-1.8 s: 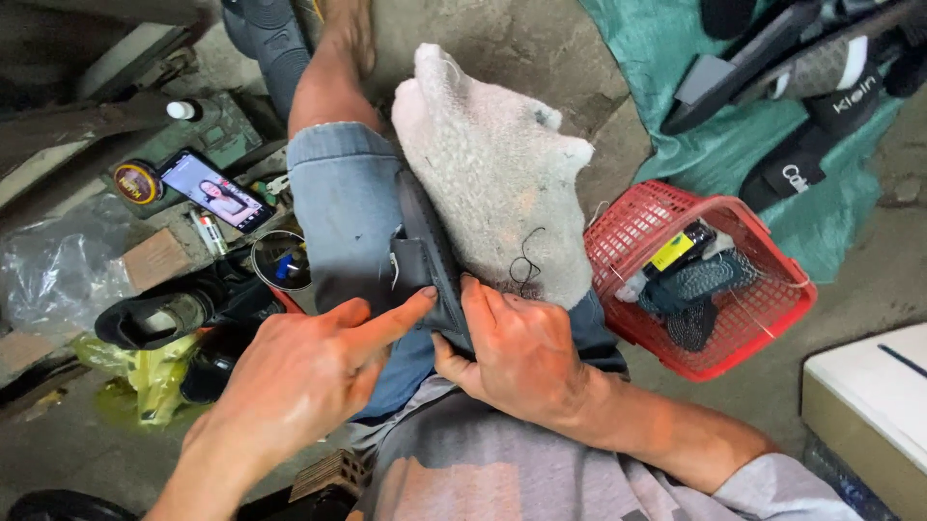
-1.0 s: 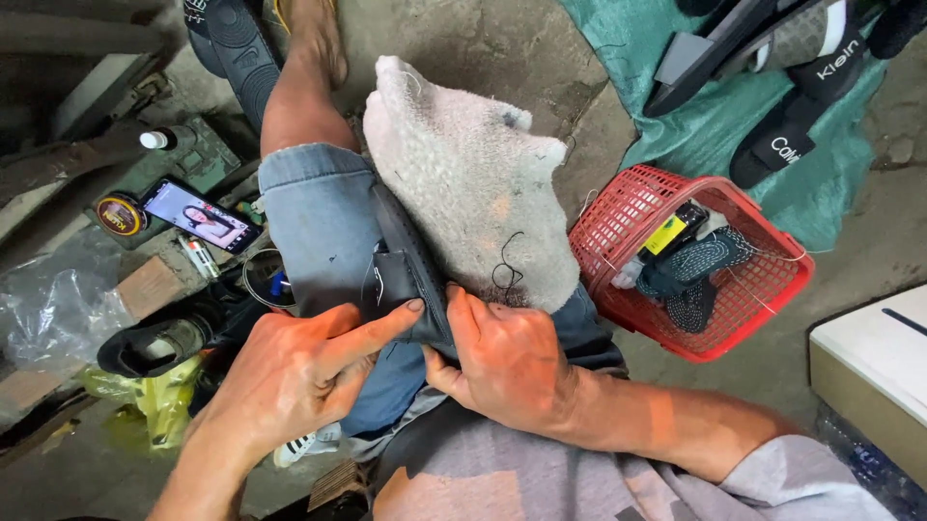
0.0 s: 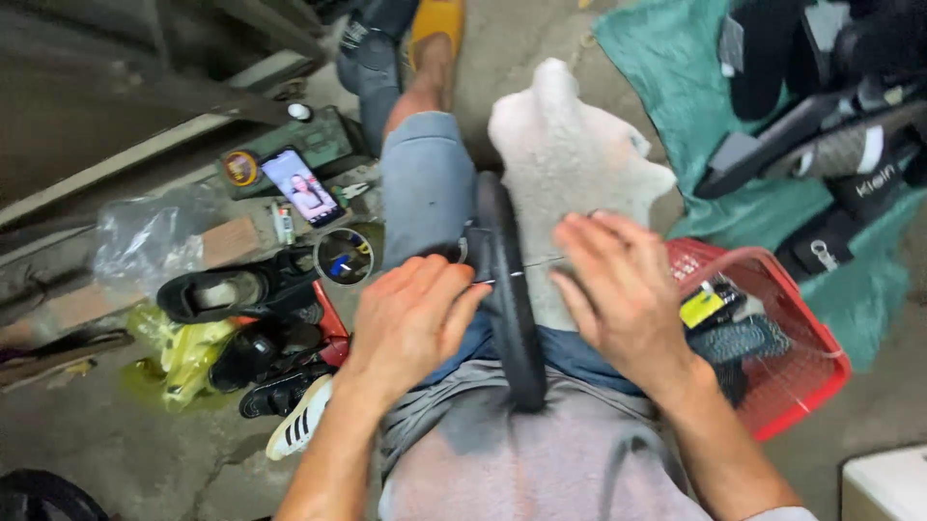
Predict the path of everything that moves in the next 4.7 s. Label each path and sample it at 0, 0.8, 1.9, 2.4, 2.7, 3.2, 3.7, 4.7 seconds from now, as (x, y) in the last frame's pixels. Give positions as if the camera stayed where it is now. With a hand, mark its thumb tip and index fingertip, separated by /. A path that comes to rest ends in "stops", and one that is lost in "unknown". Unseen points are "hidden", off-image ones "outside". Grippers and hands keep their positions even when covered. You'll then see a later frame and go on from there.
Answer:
black slide sandal: (507, 292) (515, 336) (512, 189) (488, 201) (508, 193) (530, 262) (524, 238) (518, 234)
metal stitching awl: (478, 282) (476, 319) hidden hidden hidden (445, 266) (411, 252) (439, 232)
left hand: (488, 286)/(463, 291) (494, 323)/(460, 330) (507, 210)/(481, 211) (459, 219)/(442, 215) unknown
right hand: (553, 272)/(560, 229) (555, 331)/(541, 311) (532, 221)/(516, 210) (541, 223)/(522, 220) (540, 234)/(523, 214) (561, 245)/(551, 223) (604, 290)/(583, 289) (513, 261)/(534, 212)

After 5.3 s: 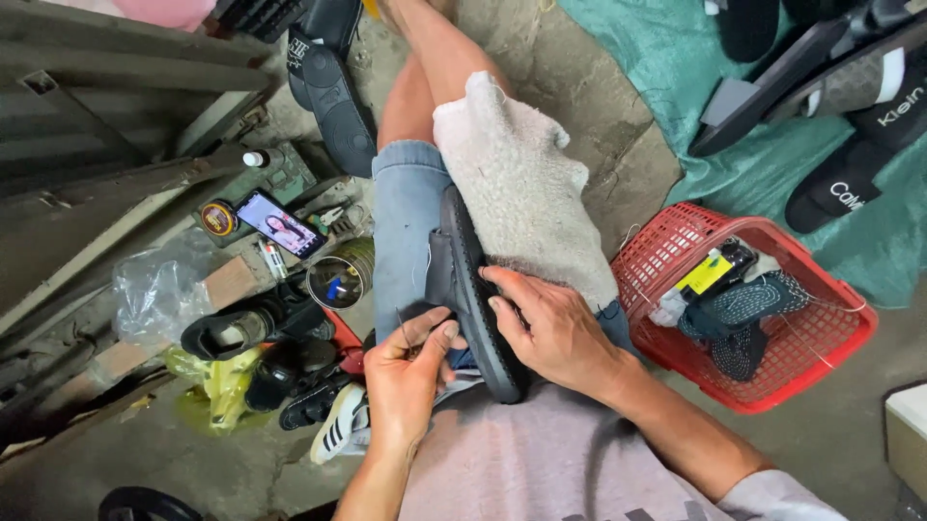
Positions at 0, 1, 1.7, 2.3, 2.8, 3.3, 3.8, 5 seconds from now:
black slide sandal: (475, 294) (479, 288) (477, 289) (460, 257) (468, 255) (473, 276) (472, 274) (459, 264)
metal stitching awl: (414, 350) (427, 365) (436, 375) hidden hidden hidden (427, 300) (439, 290)
black sewing thread: hidden (542, 290) (584, 288) hidden hidden hidden (581, 256) (581, 256)
left hand: (452, 326)/(452, 315) (452, 370)/(452, 379) (460, 372)/(452, 387) unknown
right hand: (495, 302)/(484, 272) (632, 312)/(617, 316) (528, 323)/(500, 299) (506, 288)/(497, 268) (596, 253)/(590, 253) (503, 298)/(511, 290) (462, 341)/(492, 271) (463, 324)/(491, 273)

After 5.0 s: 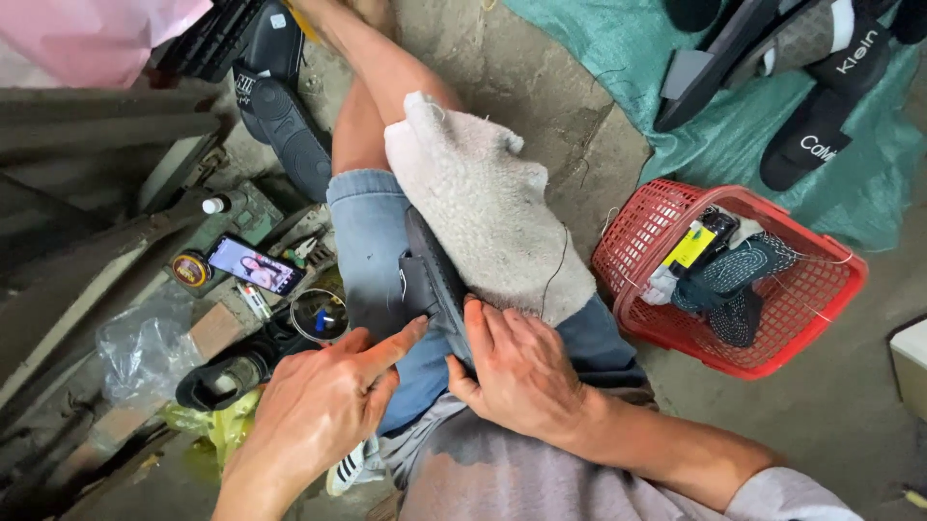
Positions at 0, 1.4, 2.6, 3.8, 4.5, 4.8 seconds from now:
black slide sandal: (439, 289) (426, 283) (450, 323) (448, 320) (443, 320) (437, 312)
metal stitching awl: (420, 324) hidden (404, 328) (355, 362) (364, 359) (368, 358)
black sewing thread: (556, 266) (556, 266) (556, 263) (524, 331) (510, 323) (504, 320)
left hand: (390, 375)/(421, 318) (411, 330)/(439, 312) (424, 333)/(396, 333) (377, 361)/(341, 390) (405, 361)/(410, 366) (401, 370)/(396, 384)
right hand: (449, 356)/(469, 300) (443, 355)/(465, 299) (493, 345)/(476, 341) (524, 367)/(508, 364) (442, 360)/(439, 284) (441, 359)/(444, 281)

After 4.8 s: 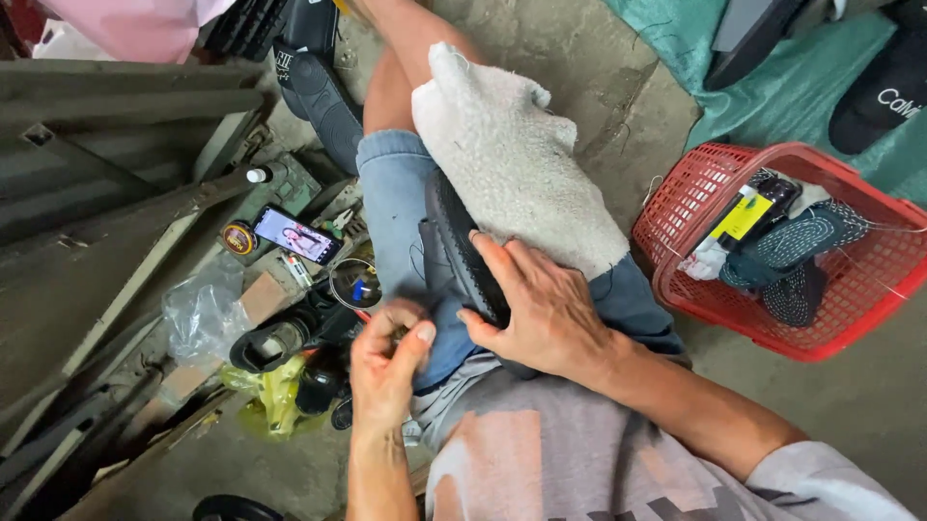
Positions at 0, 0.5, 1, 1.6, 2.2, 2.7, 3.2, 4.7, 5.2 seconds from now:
metal stitching awl: (397, 310) (404, 307) (397, 316) (369, 287) (423, 282) (399, 322) (413, 368) (398, 327) (425, 286)
black sewing thread: (532, 276) (520, 269) (554, 231) (573, 226) (573, 223) (571, 219) (583, 264) (579, 230) (579, 230)
left hand: (428, 322)/(423, 335) (404, 309)/(428, 295) (406, 317)/(406, 309) (405, 268)/(403, 269) (413, 279)/(428, 257) (432, 309)/(433, 314) (439, 369)/(448, 373) (425, 320)/(410, 292) (443, 289)/(455, 265)
right hand: (467, 313)/(470, 233) (522, 277)/(520, 239) (528, 265)/(526, 246) (497, 277)/(481, 263) (499, 272)/(483, 263) (497, 276)/(484, 256) (596, 302)/(577, 297) (469, 339)/(494, 258) (498, 313)/(488, 258)

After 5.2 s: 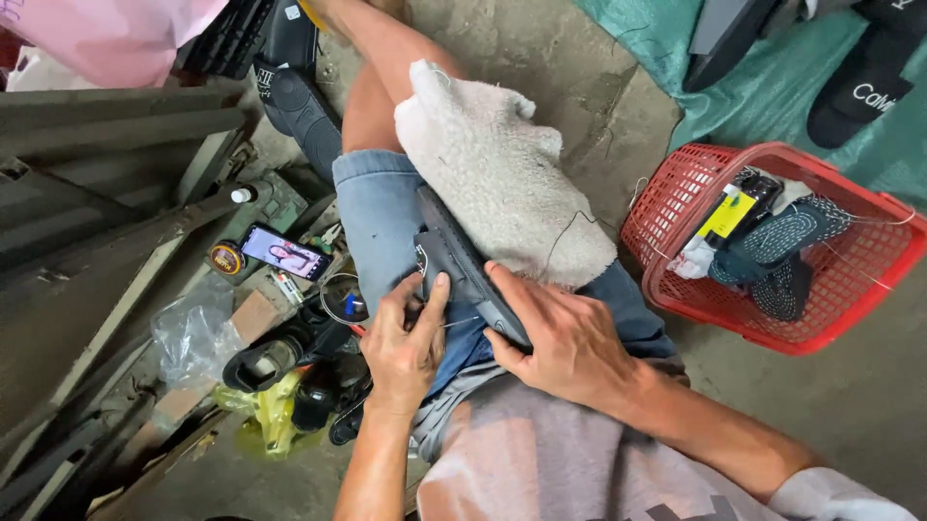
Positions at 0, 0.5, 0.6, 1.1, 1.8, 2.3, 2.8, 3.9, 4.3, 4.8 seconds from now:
black slide sandal: (466, 272) (461, 266) (460, 266) (458, 267) (457, 266) (448, 271) (450, 271) (445, 268) (448, 268) (444, 277)
metal stitching awl: (416, 304) (427, 321) (435, 318) (443, 311) (444, 308) (444, 303) hidden hidden hidden hidden
left hand: (433, 306)/(444, 281) (403, 369)/(417, 325) (407, 364)/(428, 326) (411, 354)/(436, 318) (412, 361)/(435, 317) (408, 361)/(434, 309) (405, 345)/(452, 298) (395, 355)/(445, 300) (408, 342)/(454, 291) (403, 353)/(438, 312)
right hand: (489, 329)/(477, 274) (495, 329)/(466, 295) (500, 333)/(465, 296) (498, 334)/(464, 301) (502, 333)/(463, 302) (470, 335)/(492, 284) (477, 338)/(491, 283) (477, 343)/(485, 286) (479, 338)/(491, 283) (474, 346)/(487, 291)

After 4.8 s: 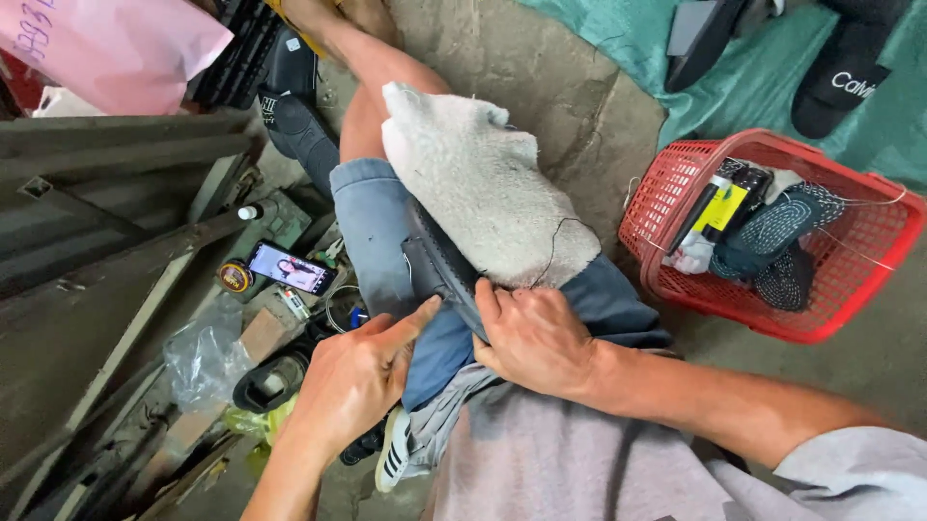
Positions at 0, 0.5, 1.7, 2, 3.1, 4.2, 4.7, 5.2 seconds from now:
black slide sandal: (445, 272) (447, 273) (461, 289) (463, 284) (458, 279) (450, 275) stops
metal stitching awl: hidden hidden (419, 302) (419, 299) (426, 298) (405, 319) (375, 332) (346, 401)
black sewing thread: (555, 243) (555, 243) (525, 241) (518, 241) (567, 239) (566, 237) (558, 243) (418, 349)
left hand: (406, 343)/(438, 302) (407, 333)/(448, 292) (419, 307)/(415, 309) (429, 312)/(414, 306) (446, 312)/(421, 304) (417, 324)/(392, 340) (378, 347)/(364, 328) (321, 414)/(341, 412)
right hand: (476, 339)/(486, 282) (479, 335)/(487, 279) (546, 228)/(535, 215) (571, 193)/(558, 172) (493, 302)/(473, 271) (450, 311)/(433, 289) (451, 298)/(437, 285) (461, 298)/(448, 264)

